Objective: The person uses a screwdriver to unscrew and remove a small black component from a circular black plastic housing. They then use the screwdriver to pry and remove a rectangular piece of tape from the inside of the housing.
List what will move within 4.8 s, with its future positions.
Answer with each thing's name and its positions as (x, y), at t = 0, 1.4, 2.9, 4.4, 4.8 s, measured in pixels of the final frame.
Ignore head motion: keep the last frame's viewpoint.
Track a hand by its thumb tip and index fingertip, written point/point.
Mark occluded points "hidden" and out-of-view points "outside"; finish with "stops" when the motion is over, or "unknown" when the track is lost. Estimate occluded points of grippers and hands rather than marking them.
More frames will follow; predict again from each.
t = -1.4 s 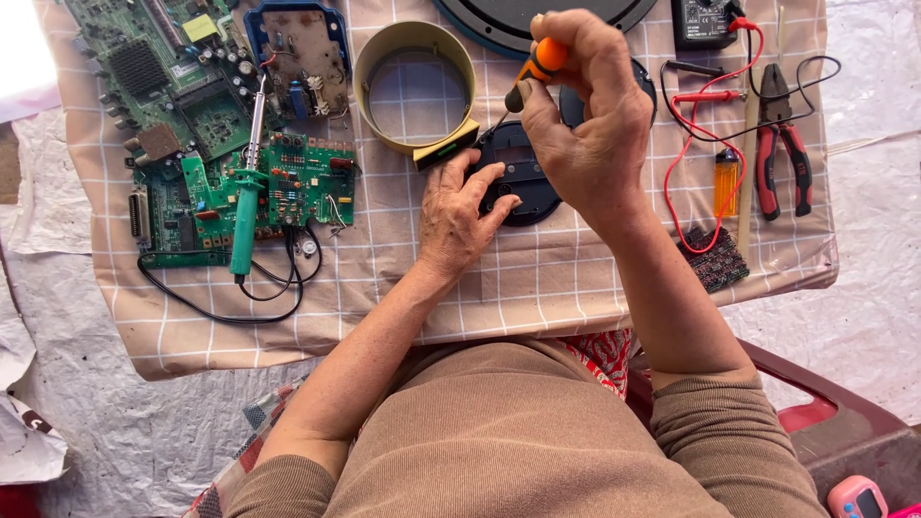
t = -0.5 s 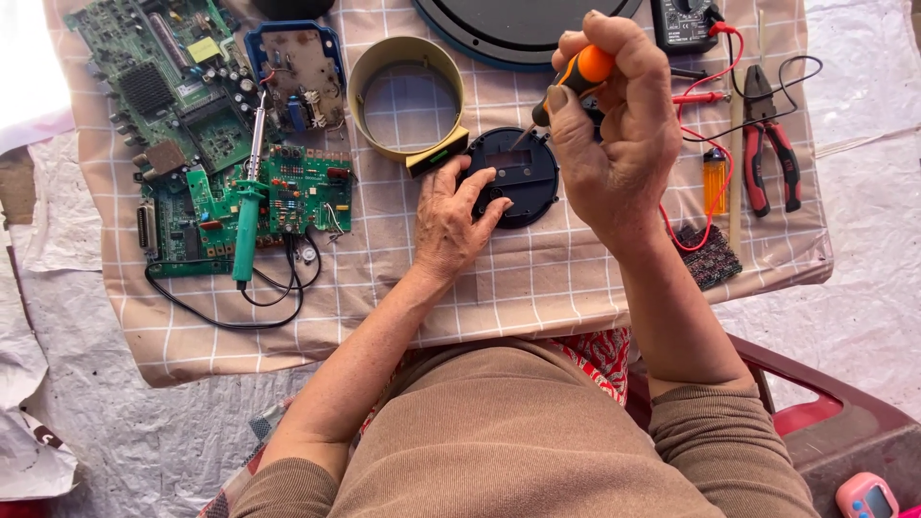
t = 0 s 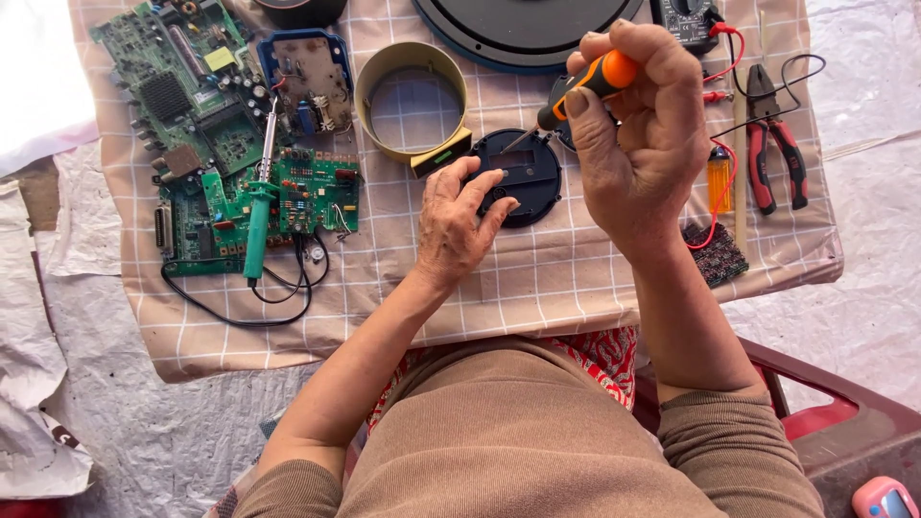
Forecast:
orange and black screwdriver: (578, 94) (545, 88) (550, 10) outside outside
round black plastic housing with rectangular cutout: (514, 177) (525, 164) (506, 138) stops
left hand: (512, 200)/(497, 171) (484, 263)/(455, 255) (488, 159)/(479, 157) (490, 160)/(483, 138) (490, 160)/(483, 139)
right hand: (579, 93)/(616, 41) (541, 92)/(573, 46) (547, 14)/outside outside outside

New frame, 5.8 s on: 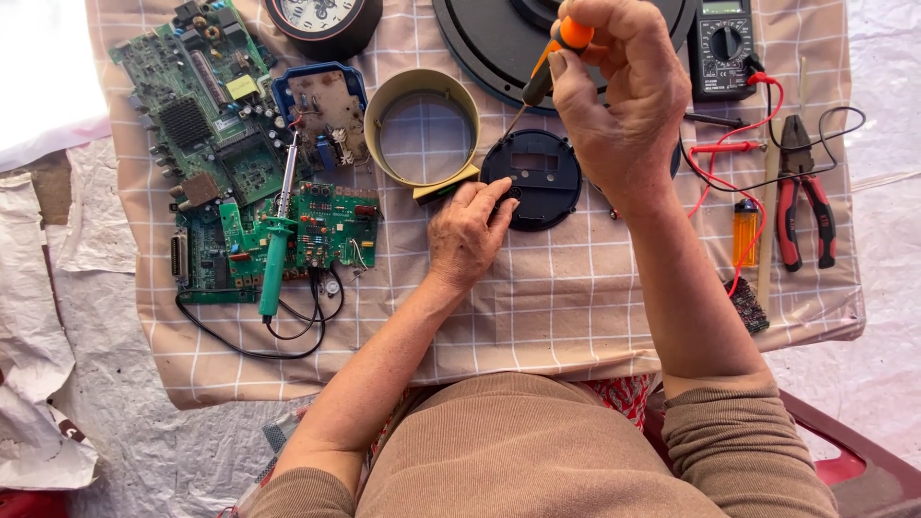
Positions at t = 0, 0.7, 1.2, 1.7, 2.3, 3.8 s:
orange and black screwdriver: (548, 68) (563, 71) (552, 74) (552, 86) (557, 77) (598, 75)
right hand: (559, 49)/(571, 18) (564, 45)/(591, 23) (549, 59)/(582, 30) (557, 68)/(573, 46) (570, 64)/(589, 35) (598, 64)/(651, 20)

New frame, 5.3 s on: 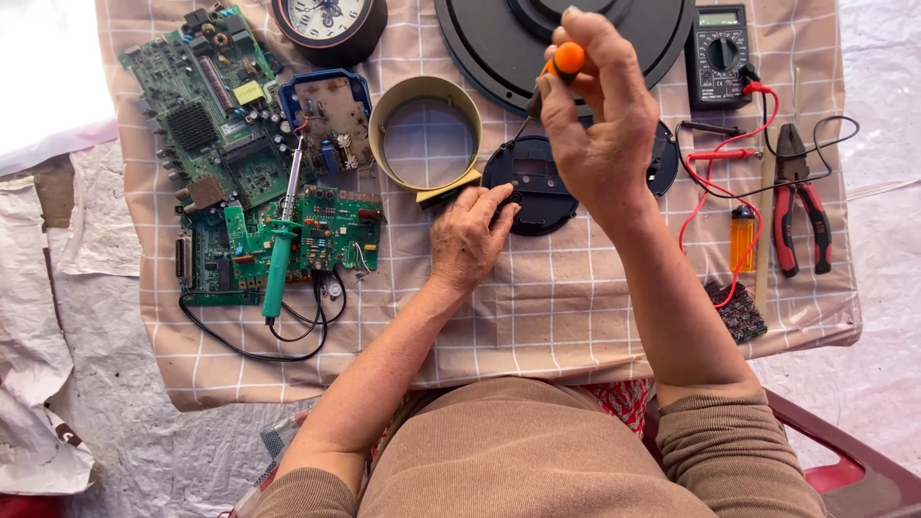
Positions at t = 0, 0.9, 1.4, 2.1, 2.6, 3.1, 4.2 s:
orange and black screwdriver: (548, 85) (558, 110) (526, 98) (657, 92) (630, 96) (612, 91) (666, 98)
right hand: (551, 76)/(562, 37) (546, 109)/(577, 70) (514, 100)/(538, 63) (668, 62)/(709, 40) (636, 72)/(671, 43) (622, 77)/(645, 45) (690, 89)/(713, 48)

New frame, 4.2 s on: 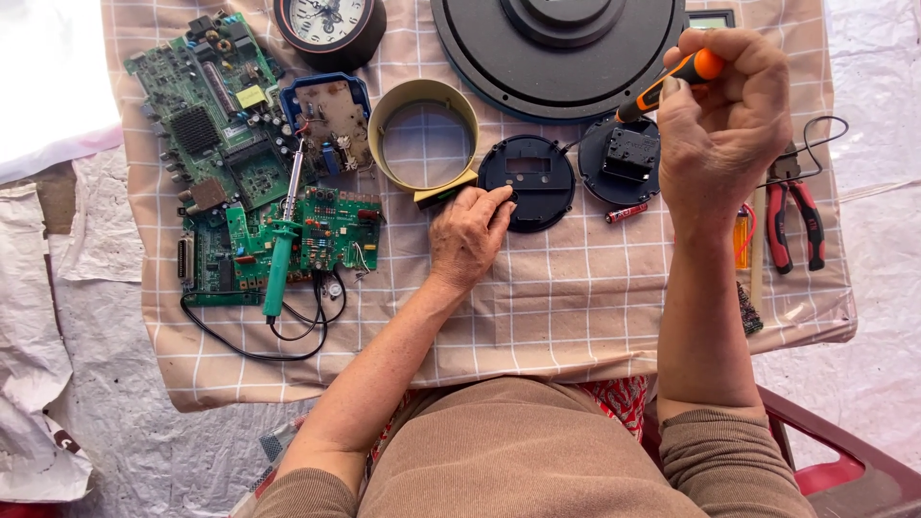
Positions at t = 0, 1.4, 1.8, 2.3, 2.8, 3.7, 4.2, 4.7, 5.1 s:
orange and black screwdriver: (656, 94) (628, 72) (638, 76) (651, 76) (645, 75) (672, 162) (671, 167) (666, 174) (660, 180)
right hand: (679, 85)/(700, 44) (632, 52)/(663, 32) (664, 54)/(683, 35) (653, 52)/(697, 41) (636, 60)/(684, 30) (672, 154)/(735, 125) (672, 160)/(733, 131) (659, 172)/(712, 145) (655, 177)/(701, 151)

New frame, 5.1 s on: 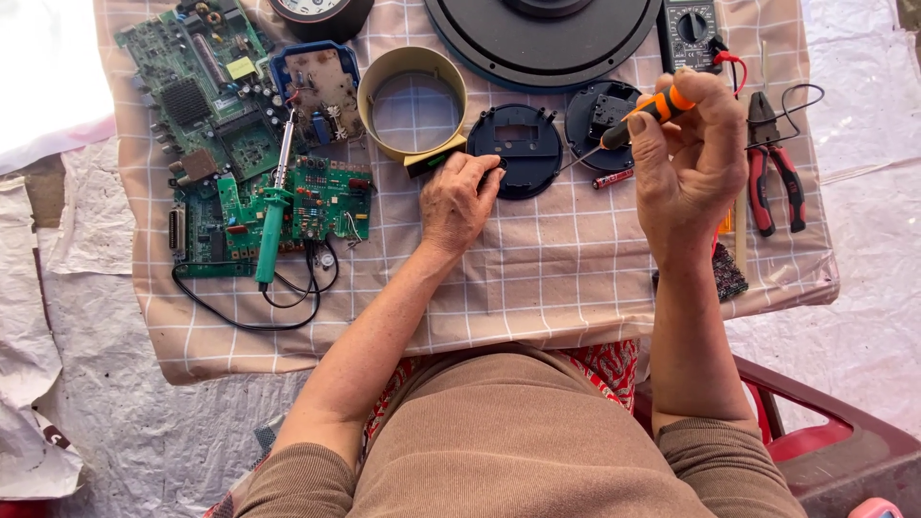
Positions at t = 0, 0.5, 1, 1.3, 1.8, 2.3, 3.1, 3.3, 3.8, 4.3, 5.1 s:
orange and black screwdriver: (639, 118) (625, 101) (635, 103) (633, 104) (639, 105) (644, 119) (573, 131) (578, 124) (573, 141) (582, 132) (557, 153)
left hand: (498, 173)/(496, 159) (498, 173)/(495, 160) (500, 177)/(494, 173) stops
right hand: (635, 116)/(676, 84) (620, 89)/(652, 55) (627, 97)/(664, 64) (635, 101)/(673, 58) (620, 106)/(676, 64) (637, 116)/(708, 78) (564, 138)/(604, 103) (567, 132)/(608, 99) (562, 146)/(600, 107) (568, 138)/(604, 97) (544, 155)/(569, 116)

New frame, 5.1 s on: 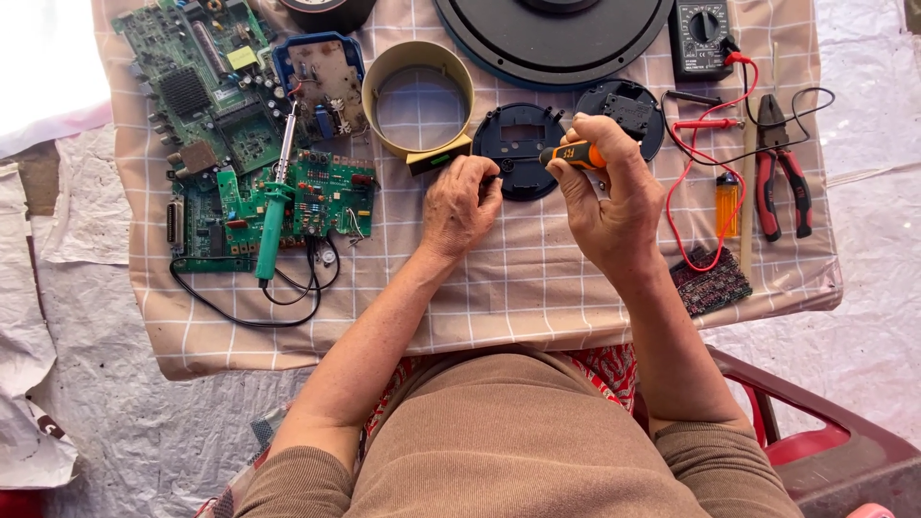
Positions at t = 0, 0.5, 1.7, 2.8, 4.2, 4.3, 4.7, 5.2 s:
orange and black screwdriver: (568, 154) (582, 148) (585, 166) (585, 162) (587, 158) (588, 156) (588, 162) (581, 167)
right hand: (555, 155)/(583, 116) (566, 155)/(598, 117) (557, 171)/(581, 145) (552, 168)/(577, 144) (555, 163)/(578, 139) (557, 159)/(579, 137) (556, 164)/(580, 142) (551, 167)/(574, 144)

